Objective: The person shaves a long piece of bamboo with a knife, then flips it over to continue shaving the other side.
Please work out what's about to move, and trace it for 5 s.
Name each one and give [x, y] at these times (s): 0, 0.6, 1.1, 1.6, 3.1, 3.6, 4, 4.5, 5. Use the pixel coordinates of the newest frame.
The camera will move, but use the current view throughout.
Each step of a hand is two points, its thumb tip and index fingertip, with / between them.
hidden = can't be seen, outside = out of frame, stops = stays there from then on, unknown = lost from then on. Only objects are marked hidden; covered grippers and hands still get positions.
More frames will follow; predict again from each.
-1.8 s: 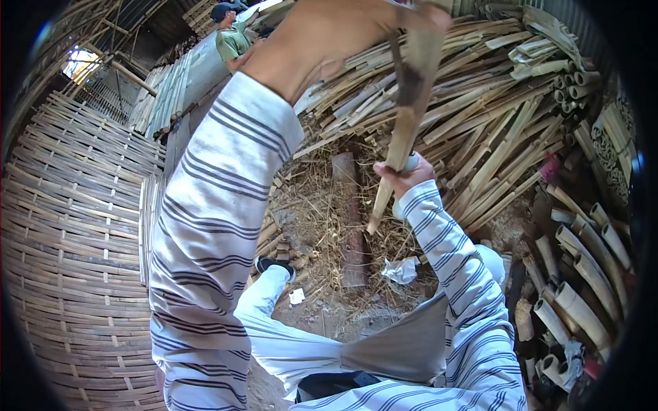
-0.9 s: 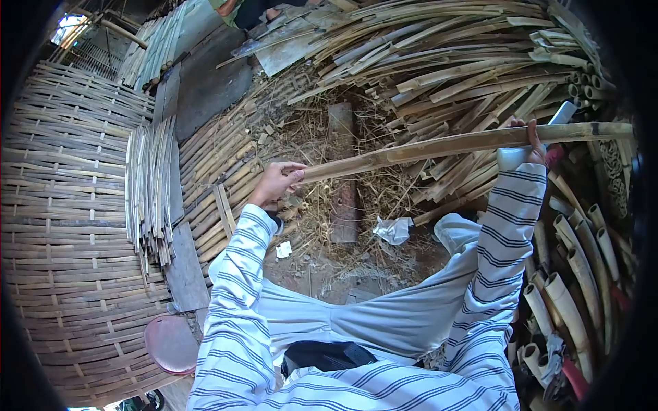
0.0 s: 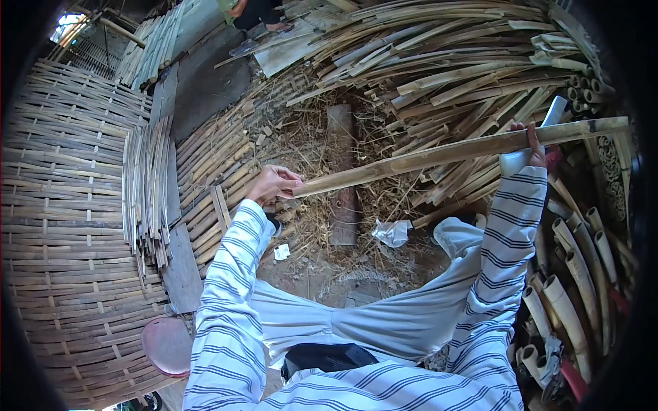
long split bamboo strip: [458, 151] [454, 147] [423, 142] [288, 192] [233, 125] [233, 128] [236, 122] [235, 124] [222, 133]
long knife with blue handle: [545, 125] [548, 135] [505, 130] [393, 165] [313, 166] [331, 159] [333, 145] [299, 150] [319, 161]
left hand: [299, 183]/[298, 182] [279, 176]/[281, 176] [286, 188]/[311, 162] [153, 209]/[179, 223] [175, 94]/[191, 115] [176, 96]/[189, 118] [180, 90]/[190, 114] [177, 98]/[188, 118] [168, 110]/[177, 128]
right hand: [534, 125]/[521, 124] [542, 129]/[529, 130] [495, 122]/[478, 127] [376, 173]/[371, 188] [328, 196]/[335, 205] [339, 188]/[343, 203] [341, 176]/[344, 189] [323, 184]/[329, 194] [334, 190]/[340, 200]

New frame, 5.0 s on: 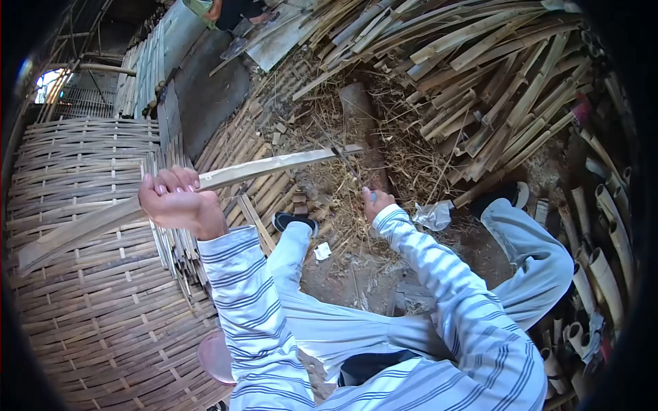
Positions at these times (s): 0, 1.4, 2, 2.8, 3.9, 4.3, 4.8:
long split bamboo strip: [214, 180] [227, 182] [228, 186] [257, 208] [278, 328] [272, 330] [267, 330]
long knife with blue handle: [342, 159] [310, 166] [343, 158] [325, 169] [351, 233] [359, 235] [356, 252]
left hand: [142, 177]/[160, 194] [153, 183]/[168, 203] [151, 185]/[166, 205] [166, 211]/[189, 240] [181, 345]/[209, 363] [182, 348]/[206, 366] [183, 354]/[209, 370]
right hand: [365, 190]/[374, 198] [340, 195]/[353, 200] [369, 201]/[372, 190] [356, 224]/[364, 213] [371, 279]/[380, 270] [386, 277]/[391, 264] [386, 286]/[388, 276]

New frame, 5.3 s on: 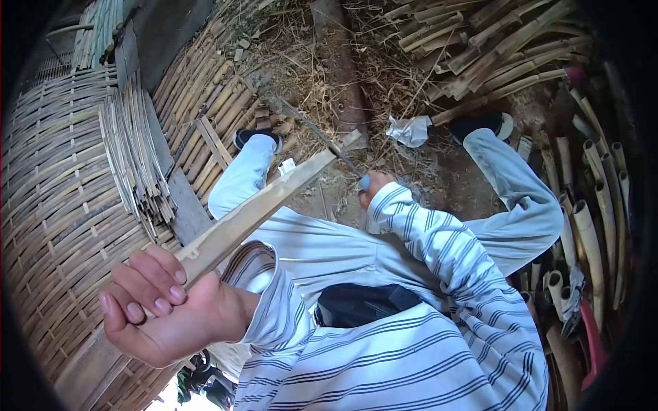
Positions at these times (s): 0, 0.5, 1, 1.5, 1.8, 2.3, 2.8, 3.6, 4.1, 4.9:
long split bamboo strip: [211, 250] [207, 255] [197, 247] [223, 249] [236, 251] [336, 138] [329, 142] [302, 148] [299, 154] [281, 149]
long knife with blue handle: [327, 144] [335, 149] [335, 145] [334, 152] [341, 142] [369, 108] [372, 123] [376, 129] [380, 122] [364, 118]
left hand: [94, 297]/[135, 316] [98, 299]/[137, 319] [96, 292]/[123, 291] [140, 274]/[165, 293] [146, 288]/[172, 305] [254, 133]/[262, 166] [239, 149]/[249, 178] [211, 151]/[224, 181] [208, 167]/[225, 193] [195, 167]/[207, 188]
right hand: [365, 192]/[368, 183] [368, 199]/[375, 186] [365, 192]/[374, 180] [357, 181]/[372, 184] [363, 175]/[377, 182] [391, 148]/[398, 159] [388, 157]/[393, 168] [386, 157]/[395, 165] [390, 151]/[396, 159] [369, 134]/[374, 145]

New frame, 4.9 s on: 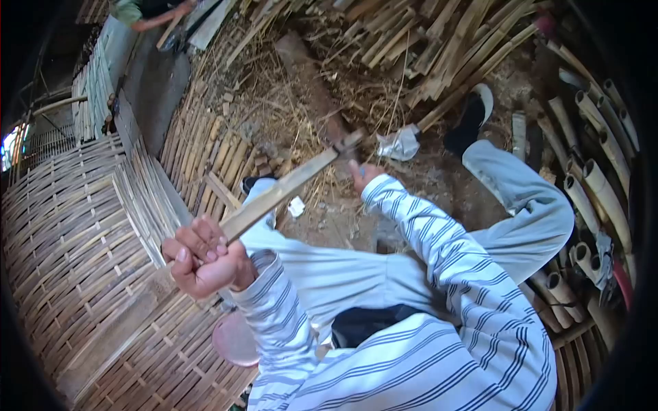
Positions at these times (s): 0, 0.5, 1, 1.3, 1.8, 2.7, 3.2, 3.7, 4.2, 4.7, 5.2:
long split bamboo strip: [240, 222] [244, 223] [244, 233] [253, 241] [252, 231] [238, 225] [235, 222] [223, 209] [218, 199] [208, 186] [191, 253]
long knife with blue handle: [342, 149] [341, 154] [325, 158] [339, 153] [347, 152] [345, 148] [333, 155] [338, 147] [368, 141] [362, 136] [359, 103]
left hand: [179, 251]/[192, 262] [183, 250]/[198, 263] [194, 268]/[201, 274] [208, 275]/[214, 279] [203, 278]/[209, 283] [174, 250]/[189, 262] [172, 250]/[190, 262] [162, 234]/[176, 248] [154, 220]/[165, 230] [147, 203]/[158, 214] [126, 303]/[145, 315]
right hand: [349, 164]/[360, 172] [350, 169]/[362, 175] [341, 175]/[355, 181] [352, 167]/[364, 172] [359, 170]/[367, 179] [353, 159]/[365, 170] [350, 170]/[362, 176] [351, 165]/[363, 170] [375, 155]/[380, 167] [374, 150]/[384, 158] [365, 141]/[379, 136]

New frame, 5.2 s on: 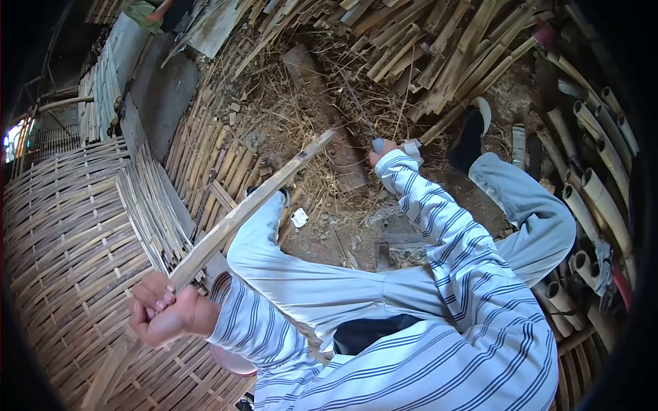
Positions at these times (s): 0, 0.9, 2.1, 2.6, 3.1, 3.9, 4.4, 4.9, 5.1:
long split bamboo strip: [200, 255] [198, 285] [227, 217] [236, 209] [247, 209] [243, 209] [234, 203] [235, 203] [231, 196]
long knife with blue handle: [364, 117] [384, 132] [360, 144] [349, 149] [336, 148] [372, 138] [362, 148] [310, 142] [369, 138]
left hand: [133, 300]/[152, 313] [148, 315]/[165, 328] [170, 229]/[176, 218] [149, 271]/[193, 257] [166, 263]/[200, 262] [161, 251]/[197, 258] [154, 233]/[183, 246] [154, 229]/[184, 244] [151, 225]/[182, 240]
right hand: [369, 154]/[383, 149] [382, 175]/[391, 181] [373, 176]/[388, 186] [367, 169]/[378, 174] [365, 168]/[375, 179] [377, 148]/[386, 159] [375, 162]/[386, 163] [347, 164]/[357, 169] [377, 141]/[387, 148]

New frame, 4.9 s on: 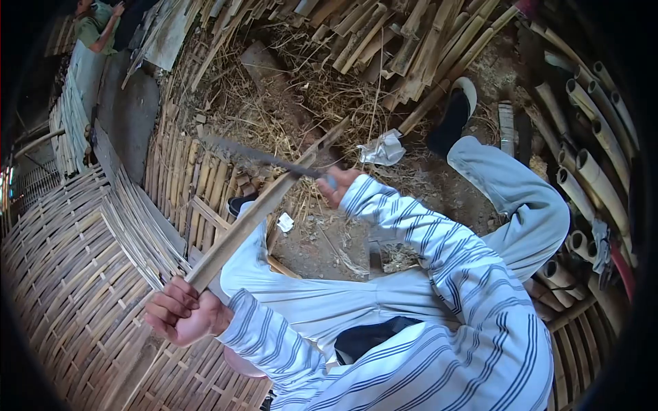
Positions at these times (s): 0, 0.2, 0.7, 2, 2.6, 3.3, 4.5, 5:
long split bamboo strip: [209, 267] [202, 265] [203, 257] [177, 293] [176, 302] [192, 352] [216, 345] [211, 340]
long knife with blue handle: [278, 163] [343, 136] [341, 139] [328, 163] [320, 172] [342, 170] [318, 209] [278, 221]
left hand: [142, 316]/[173, 321] [138, 317]/[170, 320] [134, 305]/[164, 311] [130, 337]/[153, 340] [132, 335]/[151, 339] [140, 387]/[169, 390] [172, 382]/[197, 388] [168, 373]/[190, 381]
right hand: [321, 182]/[334, 183] [353, 140]/[364, 143] [356, 149]/[368, 147] [344, 174]/[356, 173] [336, 184]/[350, 184] [370, 204]/[380, 206] [329, 218]/[344, 221] [309, 242]/[325, 236]

